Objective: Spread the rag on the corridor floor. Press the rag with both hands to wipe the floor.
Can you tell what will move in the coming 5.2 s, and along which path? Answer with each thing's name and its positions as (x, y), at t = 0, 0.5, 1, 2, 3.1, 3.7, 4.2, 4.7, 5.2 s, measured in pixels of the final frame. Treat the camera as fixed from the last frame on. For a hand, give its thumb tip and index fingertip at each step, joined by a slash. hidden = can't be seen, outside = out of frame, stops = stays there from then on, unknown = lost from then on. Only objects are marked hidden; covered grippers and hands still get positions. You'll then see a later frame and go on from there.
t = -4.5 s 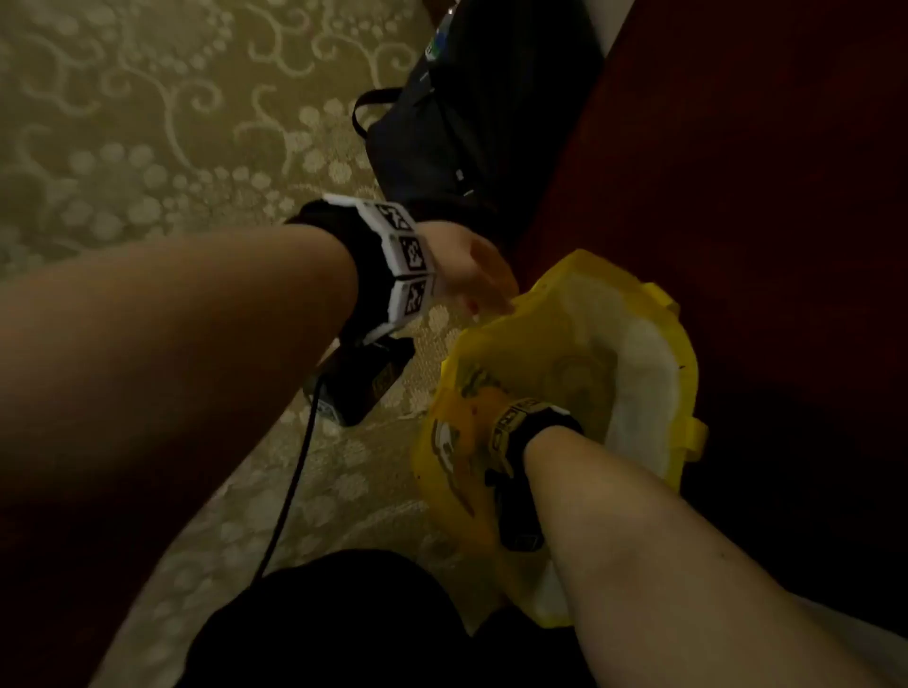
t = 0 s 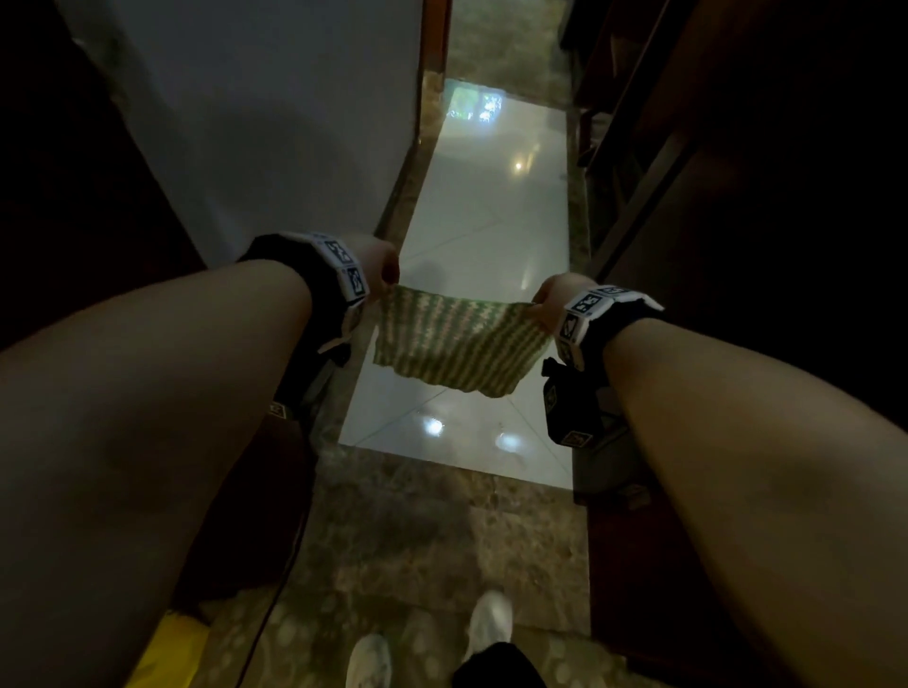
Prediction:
green and white zigzag rag: (458, 340) (495, 303) (469, 305) (448, 412) (440, 421) (436, 405) (431, 384) (431, 393) (429, 411)
right hand: (525, 310)/(532, 307) (542, 273)/(542, 274) (515, 295)/(510, 298) (475, 394)/(477, 382) (458, 451)/(450, 439) (444, 433)/(442, 415) (438, 409)/(437, 393) (441, 436)/(433, 413) (441, 437)/(436, 427)

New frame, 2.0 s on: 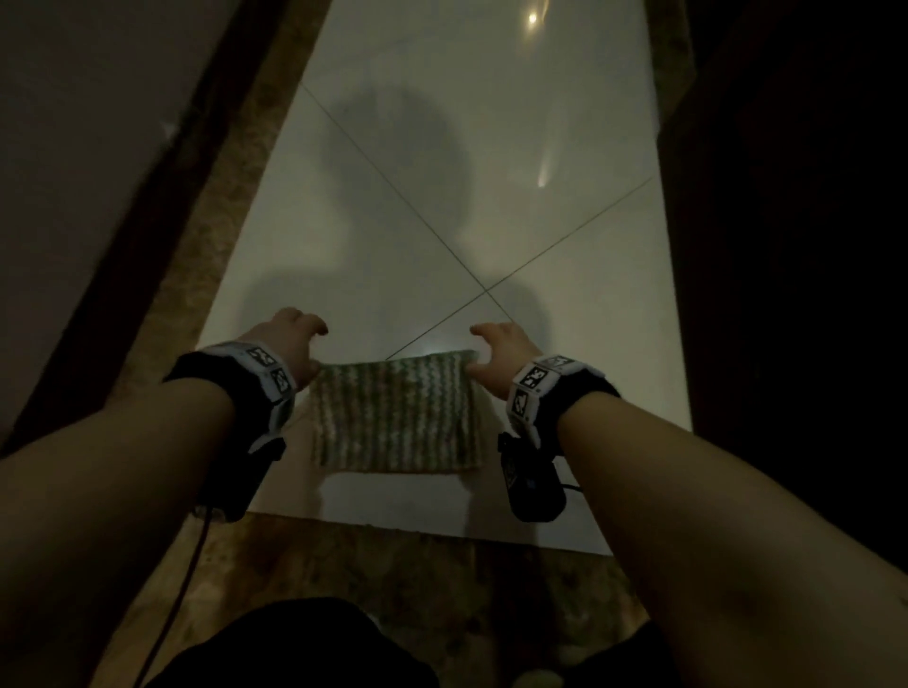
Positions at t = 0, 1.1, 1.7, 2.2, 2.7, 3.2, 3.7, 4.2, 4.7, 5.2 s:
green and white zigzag rag: (396, 414) (391, 423) (385, 382) (372, 334) (372, 355) (366, 398) (367, 396) (364, 369) (435, 402) (519, 421)
left hand: (320, 361)/(321, 329) (336, 453)/(353, 404) (368, 439)/(377, 399) (362, 381)/(361, 346) (358, 419)/(356, 380) (343, 461)/(346, 405) (355, 444)/(343, 378) (363, 412)/(341, 353) (420, 444)/(409, 379) (496, 469)/(498, 399)
right hand: (466, 364)/(471, 330) (434, 496)/(417, 460) (403, 451)/(400, 403) (388, 391)/(389, 352) (397, 453)/(383, 398) (392, 463)/(385, 434) (392, 449)/(390, 389) (386, 412)/(393, 360) (452, 448)/(464, 398) (521, 474)/(549, 429)

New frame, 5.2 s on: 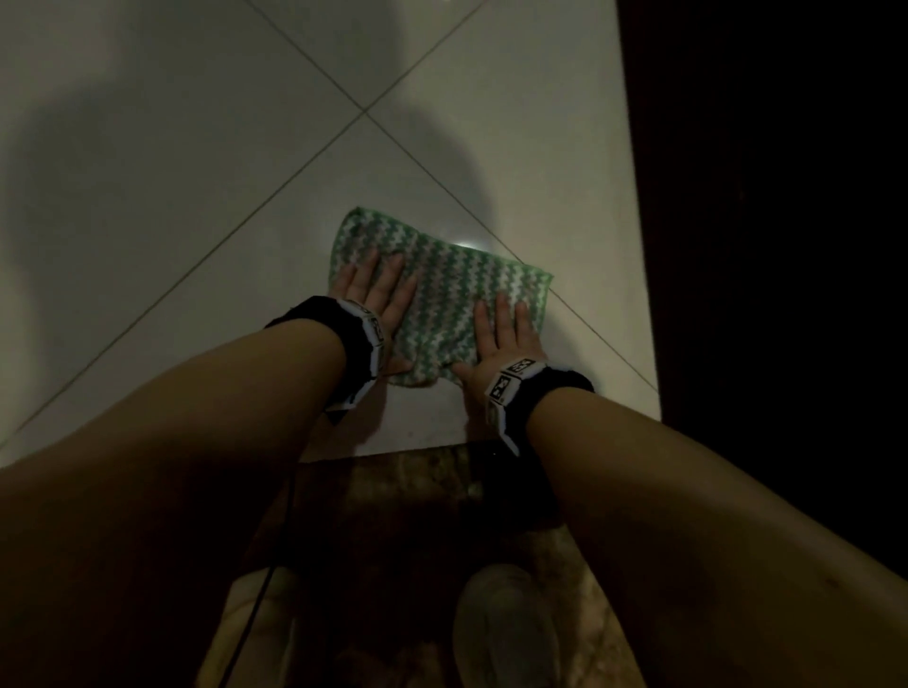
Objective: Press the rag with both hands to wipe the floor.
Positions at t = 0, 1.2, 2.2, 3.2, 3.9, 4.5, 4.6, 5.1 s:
green and white zigzag rag: (437, 298) (321, 357) (491, 367) (130, 355) (79, 277) (154, 254) (191, 241) (330, 220)
left hand: (416, 364)/(406, 273) (314, 425)/(296, 329) (457, 430)/(478, 348) (165, 433)/(111, 347) (122, 350)/(42, 262) (190, 321)/(102, 233) (223, 310)/(142, 218) (343, 284)/(295, 194)
right hand: (448, 364)/(477, 302) (333, 437)/(342, 361) (477, 429)/(522, 368) (191, 437)/(137, 340) (156, 351)/(103, 249) (211, 318)/(196, 215) (240, 307)/(231, 205) (362, 285)/(369, 192)

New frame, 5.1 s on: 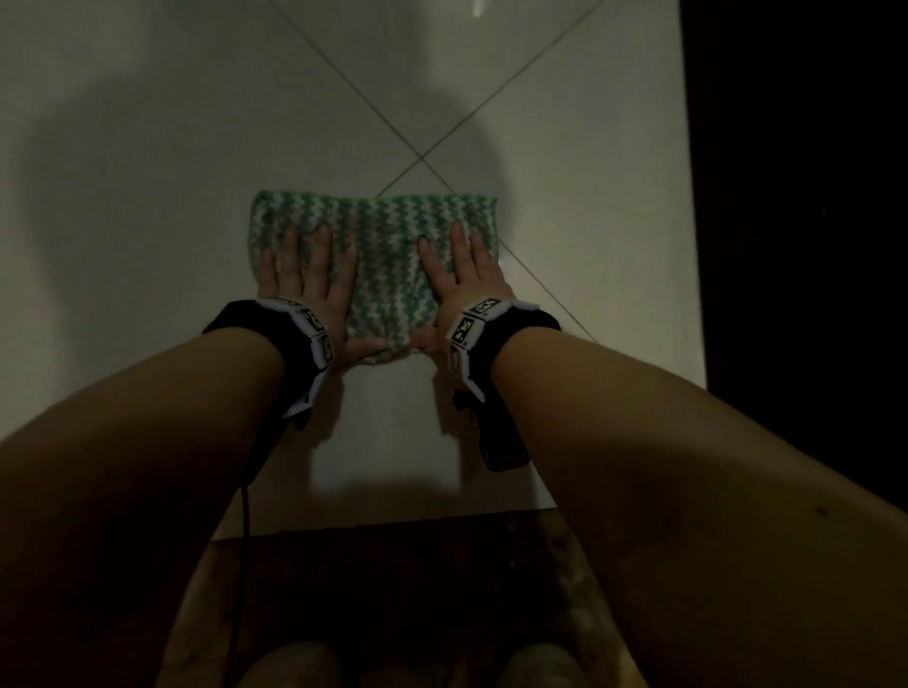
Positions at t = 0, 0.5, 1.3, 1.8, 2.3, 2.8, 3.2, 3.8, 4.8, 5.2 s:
green and white zigzag rag: (379, 270) (509, 294) (553, 401) (555, 404) (548, 449) (518, 497) (430, 498) (191, 491) (45, 292) (47, 249)
left hand: (388, 337)/(344, 241) (501, 358)/(486, 262) (525, 468)/(543, 374) (543, 457)/(552, 357) (534, 506)/(547, 406) (499, 571)/(516, 462) (412, 569)/(421, 449) (172, 587)/(143, 442) (61, 363)/outside (65, 315)/outside
right hand: (407, 339)/(420, 241) (520, 369)/(550, 276) (546, 478)/(589, 390) (535, 438)/(578, 370) (520, 491)/(571, 410) (486, 553)/(542, 452) (403, 551)/(454, 436) (215, 555)/(207, 429) (74, 351)/(47, 237) (72, 312)/(47, 199)

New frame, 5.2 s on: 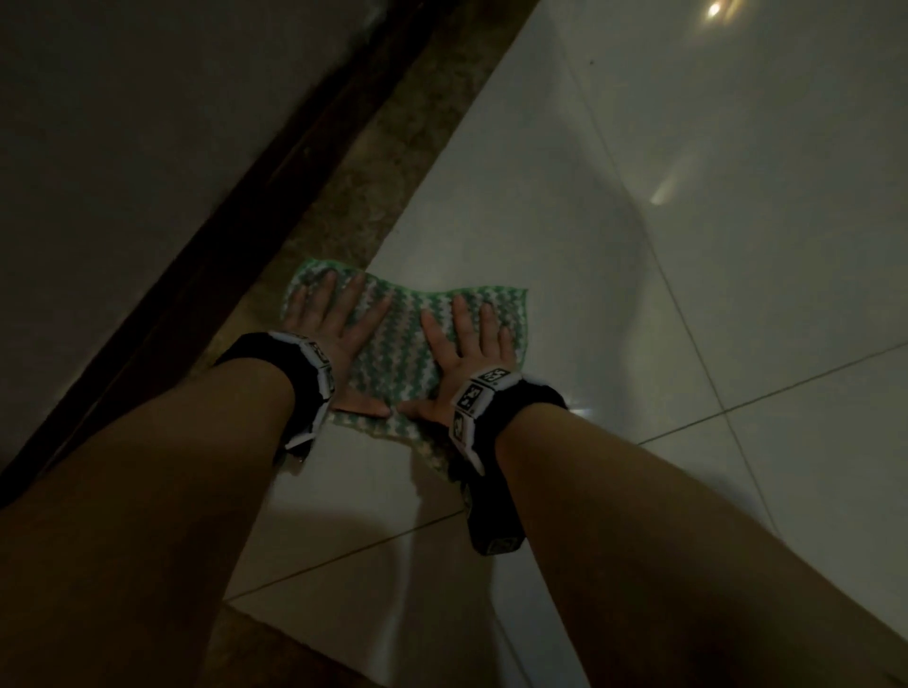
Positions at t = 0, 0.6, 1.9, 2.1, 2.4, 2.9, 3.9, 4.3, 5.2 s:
green and white zigzag rag: (404, 352) (540, 382) (866, 673) outside outside outside (553, 660) (409, 608) (414, 635)
left hand: (390, 410)/(381, 294) (529, 439)/(520, 322) outside/(888, 616) outside/(877, 682) outside outside outside/(561, 602) outside/(416, 545) (369, 588)/(384, 557)
right hand: (397, 410)/(422, 314) (530, 425)/(564, 336) outside outside outside outside outside/(595, 613) (374, 684)/(458, 550) (497, 610)/(496, 573)

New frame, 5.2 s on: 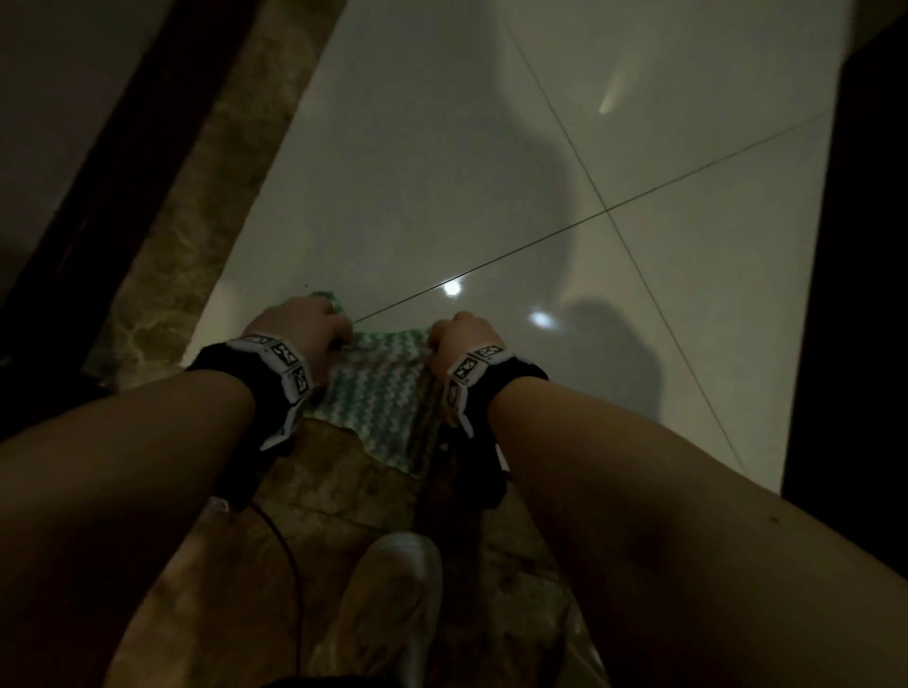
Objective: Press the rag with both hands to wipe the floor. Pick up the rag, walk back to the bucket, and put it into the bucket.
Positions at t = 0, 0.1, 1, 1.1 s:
green and white zigzag rag: (376, 383) (387, 388) (474, 354) (520, 371)
left hand: (334, 347)/(345, 336) (342, 343)/(346, 332) (404, 368)/(386, 343) (430, 376)/(407, 349)
right hand: (435, 355)/(436, 343) (449, 349)/(448, 337) (588, 339)/(562, 332) (654, 318)/(619, 313)

